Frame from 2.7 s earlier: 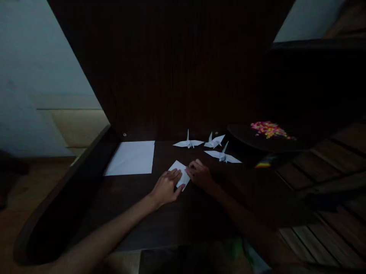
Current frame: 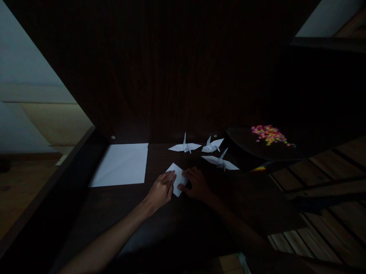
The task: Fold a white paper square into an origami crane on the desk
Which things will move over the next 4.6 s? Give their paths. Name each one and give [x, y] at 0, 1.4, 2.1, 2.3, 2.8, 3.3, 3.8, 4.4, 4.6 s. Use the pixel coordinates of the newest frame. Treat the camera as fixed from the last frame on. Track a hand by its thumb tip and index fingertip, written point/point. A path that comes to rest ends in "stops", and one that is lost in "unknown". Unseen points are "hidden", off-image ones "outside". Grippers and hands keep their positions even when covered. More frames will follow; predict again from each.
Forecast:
left hand: [171, 185]/[179, 177] [173, 181]/[171, 181] [174, 188]/[169, 178] [175, 191]/[169, 178] [174, 190]/[169, 178] [176, 189]/[169, 176] [176, 193]/[171, 175] [174, 192]/[174, 176] [174, 192]/[179, 182]
right hand: [177, 188]/[181, 177] [178, 197]/[177, 177] [176, 199]/[179, 174] [178, 200]/[178, 173] [178, 192]/[178, 172] [178, 198]/[177, 172] [179, 191]/[177, 173] stops

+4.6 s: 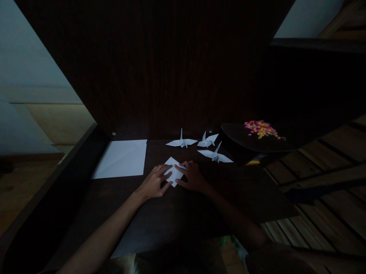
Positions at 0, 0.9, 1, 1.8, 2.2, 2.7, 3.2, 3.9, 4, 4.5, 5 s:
left hand: [171, 183]/[175, 173] [172, 183]/[176, 171] [172, 182]/[176, 171] [172, 180]/[177, 169] [172, 179]/[175, 165] [172, 181]/[172, 173] [171, 186]/[171, 171] [172, 185]/[171, 170] [172, 185]/[171, 169] [168, 182]/[172, 174] [169, 182]/[173, 174]
right hand: [175, 182]/[174, 165] [175, 182]/[174, 166] [175, 182]/[174, 166] [176, 181]/[175, 166] [176, 181]/[174, 166] [179, 174]/[176, 170] [177, 175]/[175, 168] [181, 172]/[175, 167] [180, 173]/[175, 168] [183, 175]/[176, 170] [182, 172]/[178, 169]

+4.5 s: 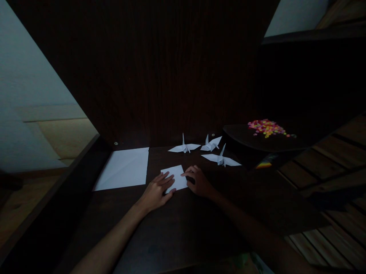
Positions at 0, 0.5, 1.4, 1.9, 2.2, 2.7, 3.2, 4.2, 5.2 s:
folded white paper square: [174, 179] [174, 178] [173, 182] [177, 186] [181, 184] [177, 187] [178, 191] [179, 198] [181, 196]
left hand: [173, 191]/[177, 182] [174, 190]/[177, 182] [177, 196]/[178, 179] [177, 202]/[179, 177] [173, 189]/[178, 179] [173, 184]/[174, 184] [174, 185]/[173, 193] [175, 189]/[178, 195] [177, 190]/[178, 193]
right hand: [188, 182]/[181, 177] [187, 179]/[182, 176] [185, 182]/[179, 179] [185, 179]/[182, 180] [188, 175]/[184, 177] [184, 182]/[182, 177] [183, 181]/[183, 182] [186, 185]/[179, 188] [186, 180]/[182, 182]

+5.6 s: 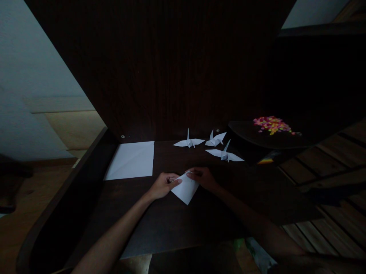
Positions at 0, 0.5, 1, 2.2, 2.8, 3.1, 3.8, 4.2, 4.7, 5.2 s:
folded white paper square: [186, 186] [186, 187] [185, 191] [185, 191] [187, 196] [187, 199] [187, 201] stops
left hand: [183, 181]/[183, 184] [183, 183]/[183, 184] [183, 181]/[182, 187] [184, 184]/[183, 188] [185, 188]/[177, 196] [187, 191]/[174, 197] [185, 191]/[181, 200] [185, 192]/[186, 198] [186, 192]/[184, 200] [187, 192]/[183, 201]
right hand: [187, 174]/[185, 174] [187, 174]/[185, 176] [186, 177]/[185, 178] [188, 177]/[187, 180] [191, 180]/[189, 183] [192, 183]/[192, 187] [191, 184]/[191, 188] [192, 185]/[191, 189] [193, 184]/[193, 188] [193, 184]/[194, 188]

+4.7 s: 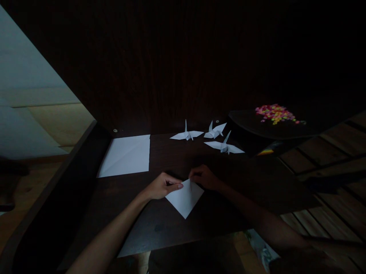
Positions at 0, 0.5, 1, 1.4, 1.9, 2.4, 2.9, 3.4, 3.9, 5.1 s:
folded white paper square: [185, 197] [186, 197] [184, 193] [184, 193] [184, 194] [184, 184] [187, 178] [187, 176] [183, 172] [174, 166]
left hand: [184, 187]/[183, 195] [185, 188]/[181, 196] [184, 183]/[181, 188] [184, 183]/[181, 188] [183, 183]/[179, 190] [180, 174]/[177, 183] [181, 174]/[177, 183] [181, 180]/[185, 172] [179, 177]/[181, 169] [175, 173]/[171, 168]
right hand: [191, 179]/[191, 183] [192, 179]/[193, 183] [186, 178]/[188, 180] [186, 178]/[186, 180] [184, 178]/[185, 180] [186, 176]/[184, 168] [187, 173]/[187, 160] [188, 171]/[187, 156] [188, 171]/[186, 172] [187, 180]/[185, 179]

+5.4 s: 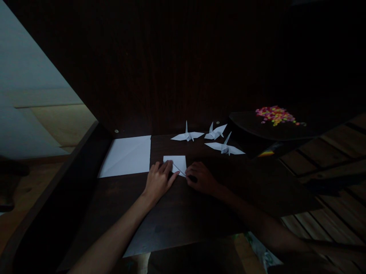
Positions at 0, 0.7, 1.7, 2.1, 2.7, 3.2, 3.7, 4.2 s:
left hand: [177, 173]/[173, 163] [177, 175]/[175, 175] [176, 170]/[175, 170] stops
right hand: [188, 178]/[186, 179] [189, 175]/[189, 176] [186, 173]/[189, 172] stops

